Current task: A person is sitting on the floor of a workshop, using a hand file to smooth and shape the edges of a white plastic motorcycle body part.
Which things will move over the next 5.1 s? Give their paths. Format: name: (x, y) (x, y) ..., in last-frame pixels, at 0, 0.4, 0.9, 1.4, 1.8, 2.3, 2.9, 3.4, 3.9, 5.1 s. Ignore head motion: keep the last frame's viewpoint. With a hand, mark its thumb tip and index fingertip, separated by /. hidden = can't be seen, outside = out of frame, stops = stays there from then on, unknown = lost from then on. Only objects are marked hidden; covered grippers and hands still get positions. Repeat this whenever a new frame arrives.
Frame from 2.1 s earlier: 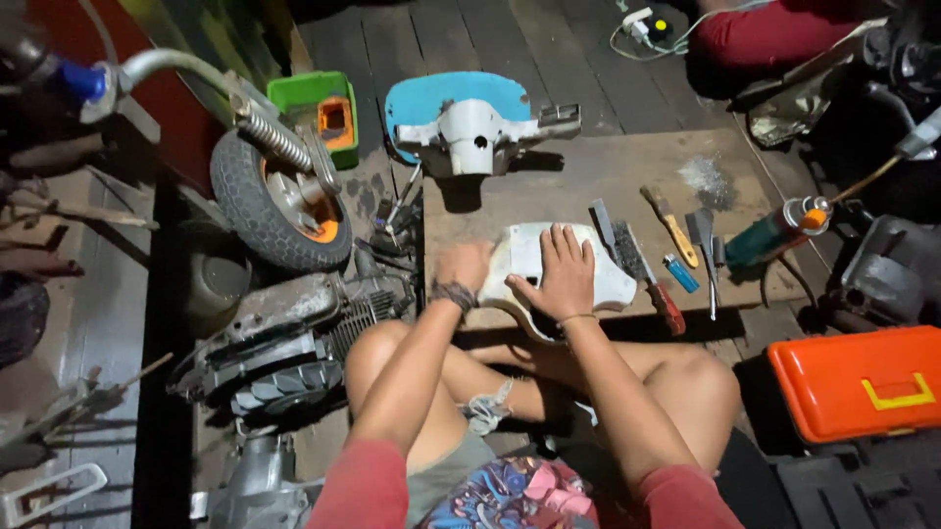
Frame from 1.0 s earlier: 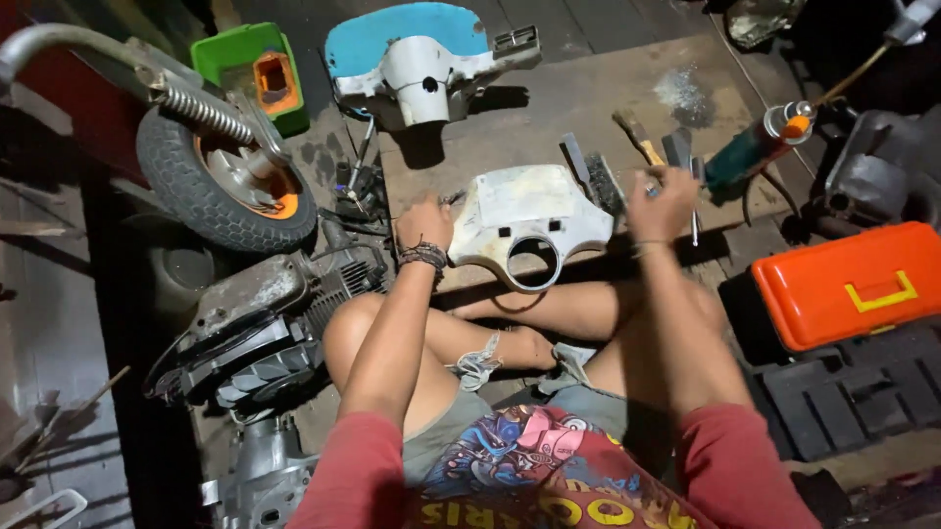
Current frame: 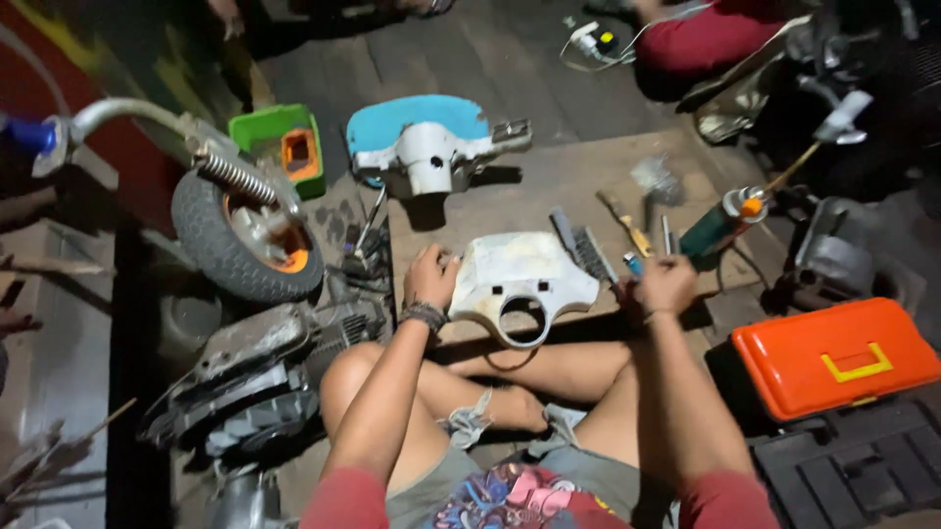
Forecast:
flat metal hand file: (648, 225) (497, 254) (460, 248) (471, 242) (479, 249) (485, 253) (479, 264) (486, 262) stops
left hand: (453, 259)/(446, 257) (501, 278)/(490, 283) (461, 267)/(457, 276) (473, 259)/(462, 275) (481, 270)/(474, 286) (492, 274)/(484, 289) (485, 279)/(484, 295) (499, 283)/(493, 297) (497, 283)/(488, 274) (493, 281)/(484, 277)
right hand: (653, 261)/(659, 262) (519, 292)/(527, 286) (510, 266)/(525, 253) (512, 257)/(529, 236) (510, 257)/(528, 234) (510, 257)/(528, 235) (496, 319)/(497, 289) (498, 327)/(505, 283) (511, 320)/(514, 274) (505, 324)/(503, 275)

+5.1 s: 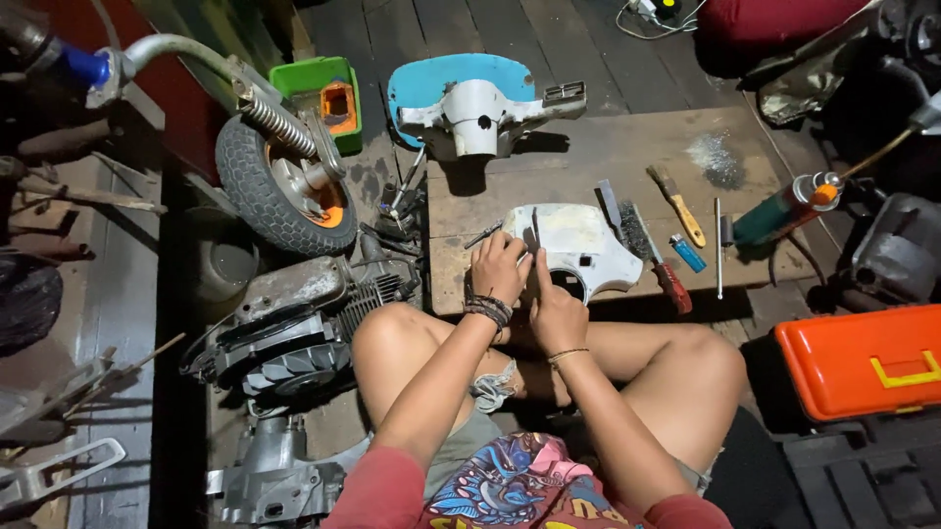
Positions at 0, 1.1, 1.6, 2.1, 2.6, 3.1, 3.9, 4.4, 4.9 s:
flat metal hand file: (537, 235) (549, 241) (558, 246) (566, 242) (571, 240) (576, 273) (588, 268) (579, 277) (580, 276)
left hand: (530, 257)/(522, 252) (539, 256)/(519, 253) (550, 259)/(518, 250) (556, 253)/(518, 240) (561, 252)/(530, 238) (569, 256)/(535, 240) (576, 250)/(539, 236) (572, 248)/(540, 240) (558, 258)/(532, 242)
right hand: (540, 302)/(541, 251) (544, 307)/(551, 259) (552, 311)/(561, 263) (558, 304)/(568, 257) (564, 301)/(574, 255) (569, 334)/(576, 291) (577, 320)/(588, 281) (572, 331)/(579, 292) (570, 328)/(579, 288)

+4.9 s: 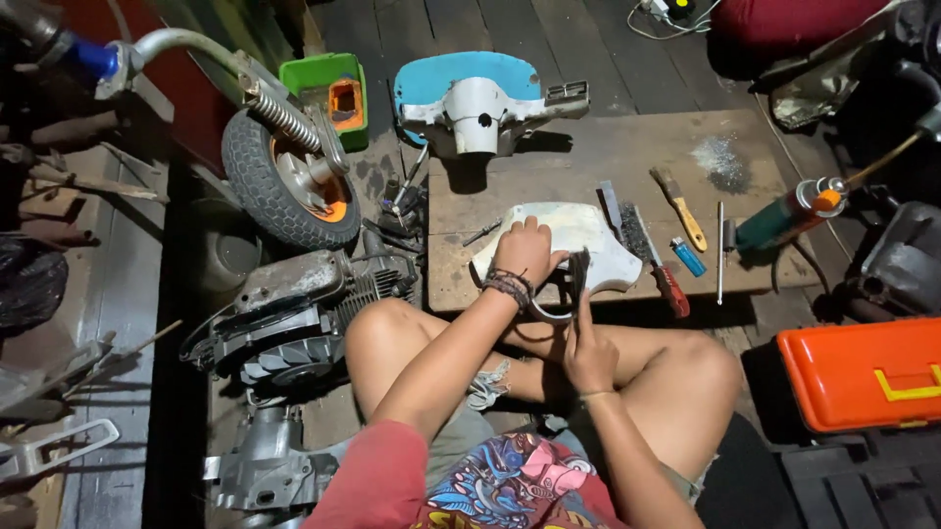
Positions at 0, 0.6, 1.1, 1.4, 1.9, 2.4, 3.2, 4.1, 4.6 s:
flat metal hand file: (584, 275) (567, 261) (564, 270) (558, 254) (548, 251) (540, 253) (529, 252) (535, 274) (544, 273)
left hand: (563, 256)/(537, 240) (555, 257)/(538, 246) (550, 259)/(541, 249) (547, 263)/(542, 252) (538, 257)/(535, 255) (528, 257)/(528, 255) (519, 259)/(518, 257) (521, 259)/(516, 259) (530, 259)/(514, 257)
right hand: (572, 326)/(583, 287) (564, 323)/(570, 278) (563, 332)/(567, 286) (559, 315)/(563, 269) (551, 316)/(553, 268) (549, 316)/(547, 268) (543, 314)/(537, 265) (550, 336)/(544, 290) (553, 332)/(550, 286)

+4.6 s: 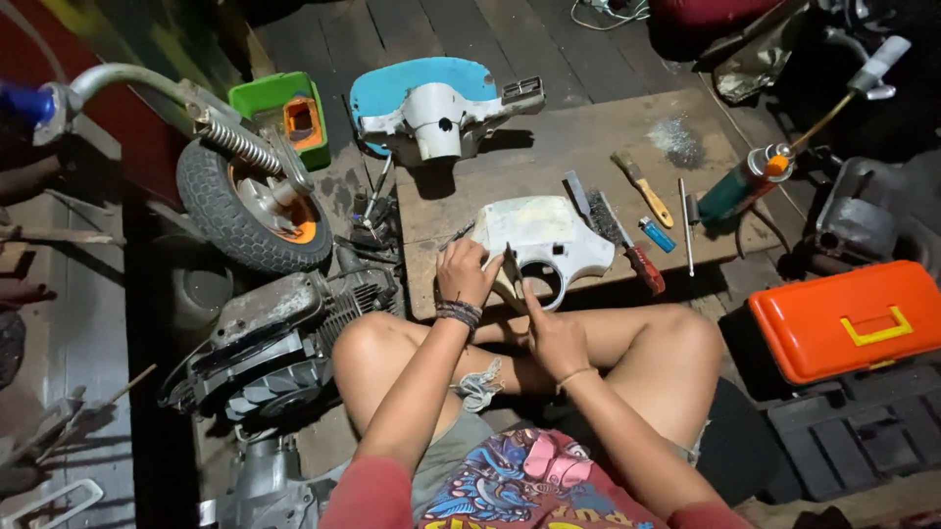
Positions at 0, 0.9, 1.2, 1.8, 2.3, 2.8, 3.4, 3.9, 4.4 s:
flat metal hand file: (518, 270) (519, 262) (517, 226) (537, 240) (550, 234) (556, 236) (563, 253) (568, 249) (570, 242)
left hand: (502, 259)/(486, 258) (506, 253)/(497, 253) (514, 249)/(498, 248) (529, 247)/(510, 239) (537, 244)/(517, 235) (543, 243)/(516, 233) (550, 241)/(519, 235) stops
right hand: (533, 327)/(525, 283) (529, 325)/(527, 277) (527, 288)/(525, 243) (541, 302)/(543, 255) (546, 295)/(552, 251) (552, 294)/(559, 250) (551, 305)/(562, 267) (551, 301)/(567, 263) (555, 296)/(569, 258)

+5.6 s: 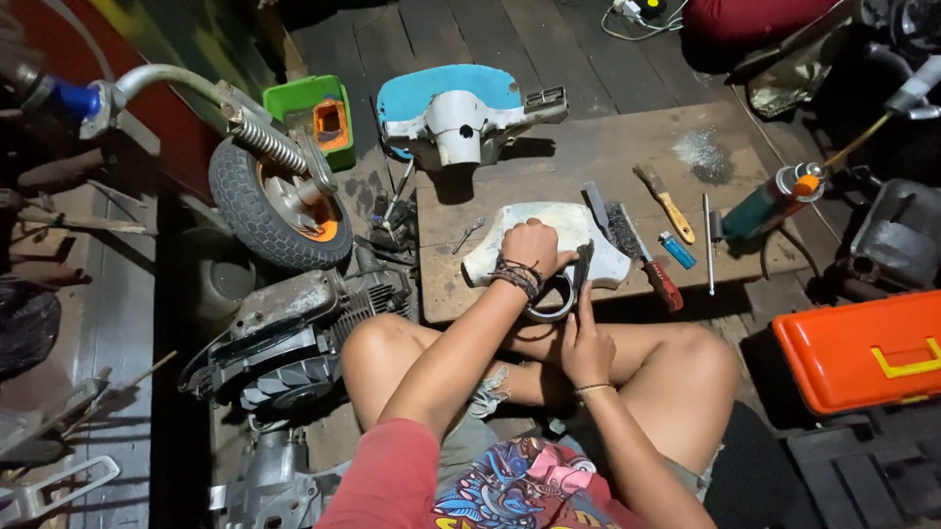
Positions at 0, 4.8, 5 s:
flat metal hand file: (587, 266) (589, 213) (595, 210)
left hand: (571, 255)/(539, 244) (196, 33)/(277, 26) (448, 200)/(465, 184)
right hand: (571, 319)/(586, 280) (603, 254)/(598, 240) (606, 253)/(601, 238)

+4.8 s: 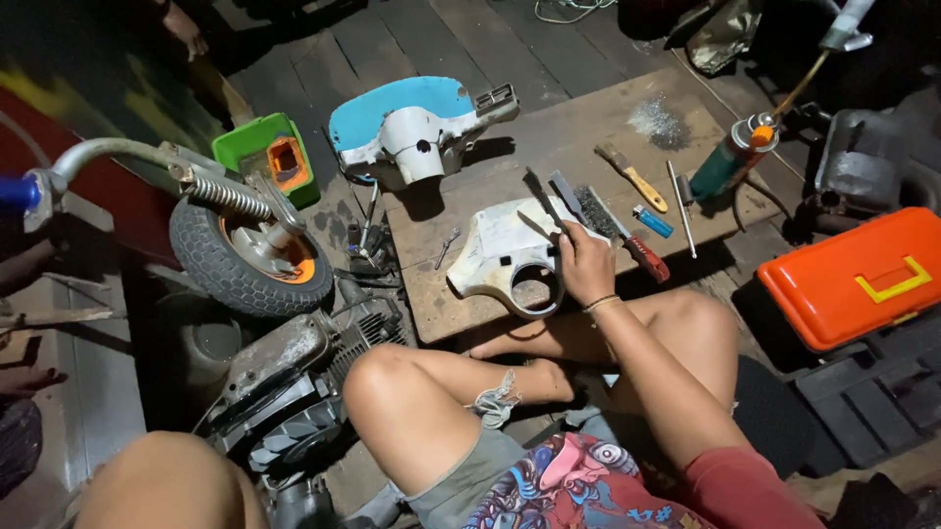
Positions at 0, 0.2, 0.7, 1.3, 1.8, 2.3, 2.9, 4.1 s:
flat metal hand file: (545, 203) (551, 199) (527, 255) (502, 258) (499, 255) (504, 276) (498, 244) (510, 242)
left hand: outside/(109, 111) (378, 231)/(397, 210) (499, 264)/(487, 248) (495, 266)/(494, 261) (491, 266)/(492, 262) (489, 266)/(490, 259) (493, 264)/(489, 263) (504, 258)/(501, 255)
right hand: (567, 240)/(560, 227) (570, 239)/(563, 225) (543, 316)/(535, 269) (524, 316)/(510, 270) (520, 316)/(508, 268) (524, 337)/(512, 288) (519, 303)/(507, 258) (523, 304)/(517, 257)

